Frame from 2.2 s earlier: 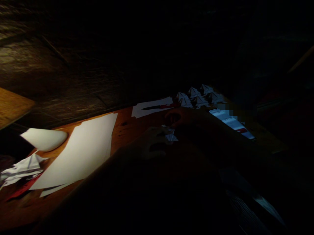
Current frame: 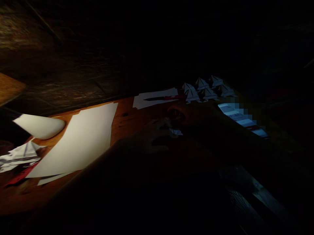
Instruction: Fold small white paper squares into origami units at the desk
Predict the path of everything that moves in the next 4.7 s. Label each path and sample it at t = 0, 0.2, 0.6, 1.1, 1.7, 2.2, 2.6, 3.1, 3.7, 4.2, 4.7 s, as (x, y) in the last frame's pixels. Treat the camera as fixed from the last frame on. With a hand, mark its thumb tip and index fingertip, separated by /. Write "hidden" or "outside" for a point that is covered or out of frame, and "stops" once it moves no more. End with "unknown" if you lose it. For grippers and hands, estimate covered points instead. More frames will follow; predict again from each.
left hand: (169, 150)/(176, 138) (170, 149)/(178, 133) (168, 146)/(179, 133) (170, 147)/(179, 134) (169, 150)/(178, 132) (167, 150)/(177, 136) (166, 150)/(175, 136) (166, 147)/(172, 138) (166, 150)/(173, 138) (168, 150)/(175, 140) (157, 120)/(157, 116)
right hand: (174, 128)/(168, 112) (175, 127)/(168, 112) (176, 125)/(168, 112) (175, 122)/(168, 110) (176, 120)/(169, 112) (172, 120)/(170, 112) (168, 121)/(169, 113) (168, 120)/(169, 113) (168, 121)/(169, 113) (169, 121)/(169, 113) (175, 120)/(174, 118)

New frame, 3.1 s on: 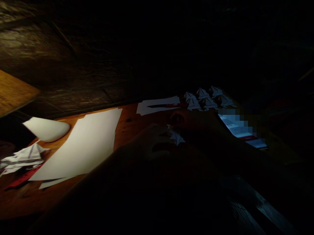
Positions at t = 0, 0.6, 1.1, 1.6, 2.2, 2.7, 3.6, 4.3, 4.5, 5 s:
folded white paper origami unit: (176, 136) (176, 136) (176, 137) (177, 137) (163, 127) (158, 122) (158, 124) (160, 124) (159, 121) (159, 121)
left hand: (168, 154)/(175, 144) (168, 156)/(175, 145) (170, 157)/(178, 147) (160, 127)/(160, 123) (166, 127)/(161, 114) (164, 126)/(158, 122) (164, 125)/(158, 122) (165, 125)/(160, 117) (164, 127)/(160, 115) (164, 129)/(161, 116)
right hand: (171, 127)/(171, 120) (171, 128)/(171, 120) (172, 128)/(172, 120) (177, 127)/(176, 125) (168, 123)/(170, 120) (167, 122)/(165, 120) (167, 122)/(168, 124) (168, 119)/(169, 123) (167, 119)/(167, 122) (168, 122)/(167, 123)

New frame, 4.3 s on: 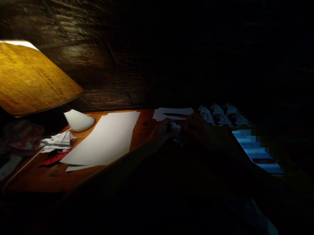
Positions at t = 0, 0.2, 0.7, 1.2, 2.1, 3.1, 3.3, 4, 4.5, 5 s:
right hand: (185, 128)/(186, 132) (184, 128)/(184, 131) (184, 131)/(182, 131) (184, 130)/(184, 129) (186, 131)/(188, 128) (186, 132)/(187, 124) stops

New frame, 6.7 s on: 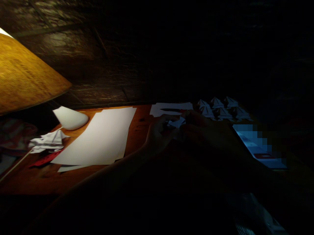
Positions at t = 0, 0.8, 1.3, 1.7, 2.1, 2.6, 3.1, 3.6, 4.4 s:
left hand: (179, 130)/(178, 121) (179, 130)/(178, 121) (180, 131)/(178, 122) (180, 130)/(177, 123) (178, 125)/(177, 121) (179, 126)/(177, 122) (178, 127)/(178, 123) (178, 126)/(177, 126) (179, 128)/(176, 128)
right hand: (182, 127)/(183, 119) (182, 127)/(184, 120) (181, 127)/(184, 120) (180, 127)/(183, 119) (180, 125)/(183, 121) (179, 125)/(183, 121) (179, 126)/(184, 123) (181, 121)/(183, 124) (180, 126)/(185, 129)

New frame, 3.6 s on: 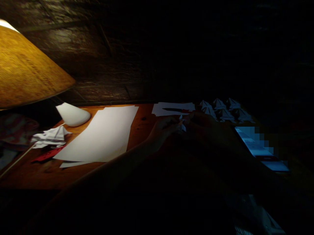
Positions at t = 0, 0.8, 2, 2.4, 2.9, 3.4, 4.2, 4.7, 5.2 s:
left hand: (181, 125)/(180, 125) (182, 127)/(178, 127) (183, 130)/(181, 129) (181, 132)/(179, 132) (180, 128)/(179, 131) (183, 131)/(181, 129) (178, 125)/(178, 121) (178, 126)/(178, 123) (179, 126)/(179, 125)
right hand: (184, 121)/(186, 124) (183, 125)/(188, 129) (181, 125)/(185, 130) (181, 129)/(183, 130) (182, 127)/(185, 130) (180, 125)/(182, 127) (184, 119)/(188, 122) stops

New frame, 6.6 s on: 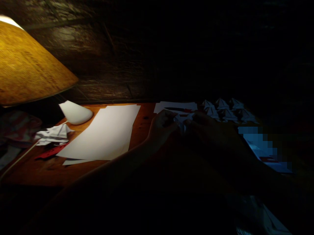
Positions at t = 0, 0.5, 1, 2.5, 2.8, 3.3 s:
left hand: (179, 123)/(175, 117) (180, 123)/(174, 119) (181, 122)/(175, 119) (181, 122)/(174, 119) (183, 123)/(182, 121) (183, 123)/(179, 125)

